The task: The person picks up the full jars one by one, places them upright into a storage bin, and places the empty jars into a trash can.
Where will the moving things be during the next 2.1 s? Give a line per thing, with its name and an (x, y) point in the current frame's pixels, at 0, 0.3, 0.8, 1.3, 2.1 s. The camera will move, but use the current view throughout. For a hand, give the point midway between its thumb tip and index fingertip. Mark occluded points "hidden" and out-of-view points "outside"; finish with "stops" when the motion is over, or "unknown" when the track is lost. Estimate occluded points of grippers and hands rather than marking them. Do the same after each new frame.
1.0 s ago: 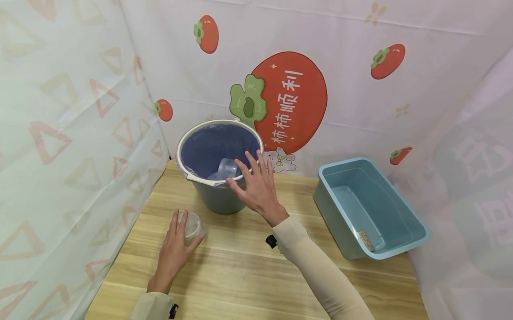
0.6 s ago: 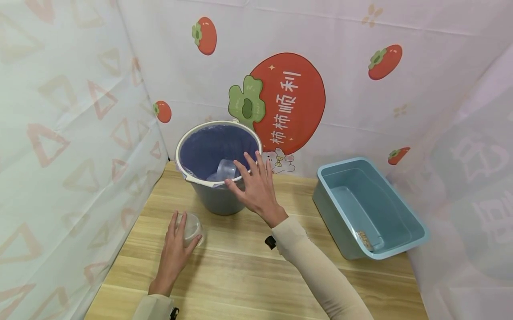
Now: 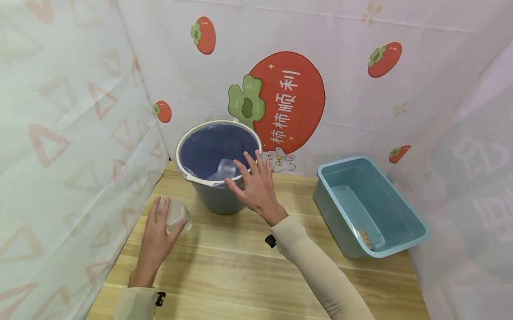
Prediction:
empty clear plastic jar: (176, 216) (164, 201) (152, 174) (158, 145) (196, 148)
left hand: (174, 212) (161, 196) (148, 166) (155, 137) (197, 141)

